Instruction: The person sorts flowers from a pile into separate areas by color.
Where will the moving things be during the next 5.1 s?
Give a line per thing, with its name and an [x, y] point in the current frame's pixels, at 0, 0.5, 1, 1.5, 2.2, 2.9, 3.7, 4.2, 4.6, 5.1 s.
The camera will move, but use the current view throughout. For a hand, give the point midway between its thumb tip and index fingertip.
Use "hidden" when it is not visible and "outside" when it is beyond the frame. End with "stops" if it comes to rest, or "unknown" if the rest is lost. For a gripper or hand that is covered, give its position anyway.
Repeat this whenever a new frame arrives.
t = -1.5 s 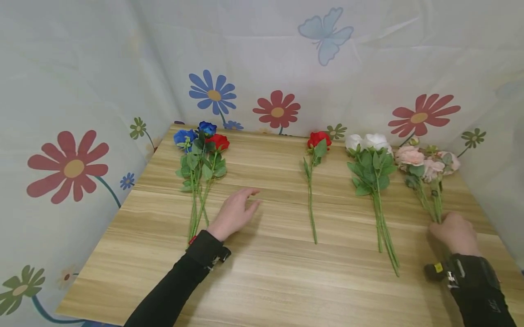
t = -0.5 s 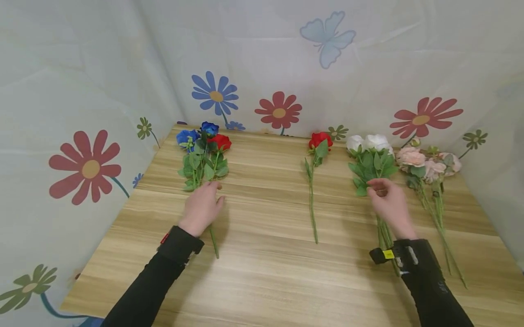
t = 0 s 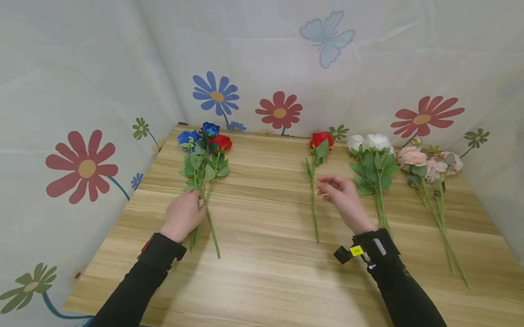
blue rose: [195, 173] [195, 173] [194, 174] [194, 173] [194, 173] [195, 173] [216, 156] [252, 160] [264, 168] [269, 172]
left hand: [210, 201] [210, 207] [205, 204] [207, 201] [205, 193] [210, 191] [232, 184] [260, 188] [268, 195] [272, 200]
right hand: [320, 181] [296, 190] [294, 192] [293, 194] [292, 194] [292, 196] [298, 196] [313, 196] [315, 202] [315, 207]

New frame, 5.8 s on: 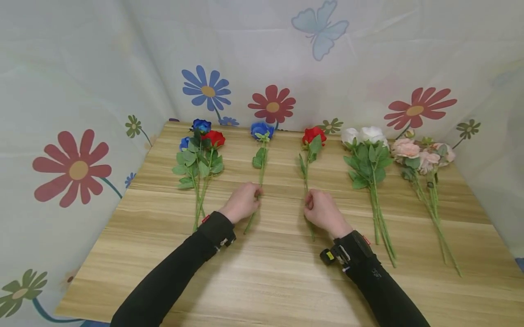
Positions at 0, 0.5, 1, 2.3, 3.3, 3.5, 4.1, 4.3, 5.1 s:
dark blue rose: [197, 158] [197, 158] [197, 158] [197, 158] [195, 161] [195, 161] [195, 162] [195, 162] [190, 148]
left hand: [266, 198] [265, 195] [243, 198] [216, 214] [196, 209] [194, 207] [198, 196] [202, 199] [201, 188]
right hand: [309, 205] [307, 199] [290, 194] [270, 199] stops

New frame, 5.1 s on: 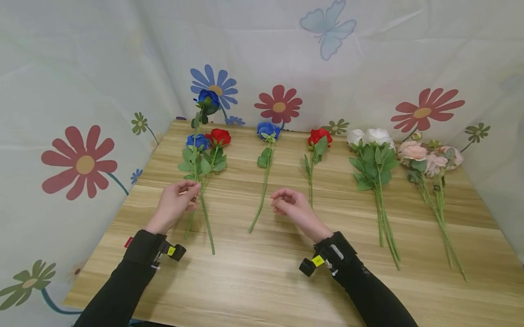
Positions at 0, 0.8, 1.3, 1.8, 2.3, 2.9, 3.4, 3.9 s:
dark blue rose: [196, 145] [252, 150] [265, 163] stops
left hand: [207, 185] [247, 193] [255, 199] [255, 197] [266, 190] [264, 193] [263, 190] [252, 190]

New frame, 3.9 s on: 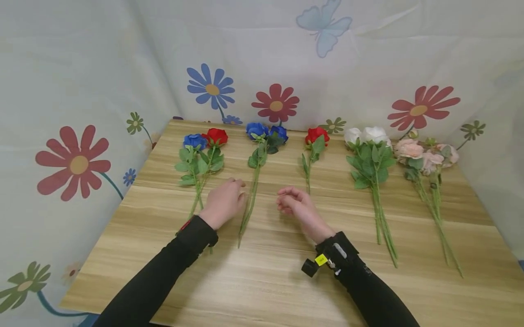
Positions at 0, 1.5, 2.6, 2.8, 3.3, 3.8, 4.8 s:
red rose: [206, 173] [206, 173] [207, 173] [206, 170] [210, 173] [211, 169] [253, 150]
left hand: [250, 189] [194, 201] [200, 209] [202, 203] [210, 213] [211, 209] [250, 197]
right hand: [283, 195] [237, 185] [233, 186] [234, 186] [237, 186] [243, 187] [274, 176]

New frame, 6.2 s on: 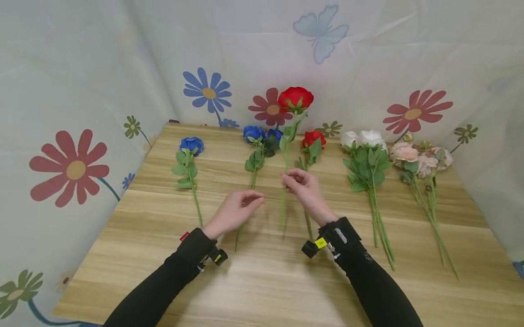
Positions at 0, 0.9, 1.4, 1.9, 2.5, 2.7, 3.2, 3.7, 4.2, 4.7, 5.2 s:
red rose: [286, 153] [308, 163] [310, 170] [309, 177] [306, 177] [305, 177] [309, 178] [310, 179] [309, 175] stops
left hand: [268, 198] [238, 188] [236, 189] [235, 191] [233, 191] [232, 191] [233, 192] [233, 192] [230, 192] [216, 196] [204, 203]
right hand: [287, 175] [313, 183] [316, 189] [313, 198] [311, 196] [312, 197] [315, 198] [315, 199] [317, 190] [297, 177] [280, 177]

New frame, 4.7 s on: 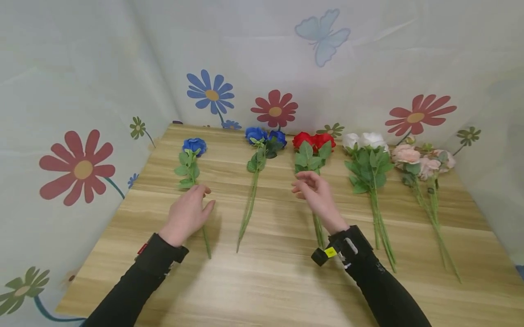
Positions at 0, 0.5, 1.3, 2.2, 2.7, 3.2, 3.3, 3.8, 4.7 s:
blue rose: [194, 181] [194, 181] [195, 184] [194, 183] [193, 182] [193, 182] [193, 183] [203, 171] [247, 154]
left hand: [218, 196] [206, 204] [205, 215] [203, 211] [204, 206] [203, 204] [203, 203] [212, 198] [250, 186]
right hand: [299, 178] [282, 178] [263, 184] [261, 186] [263, 186] [273, 185] [275, 185] [282, 183] [290, 183]

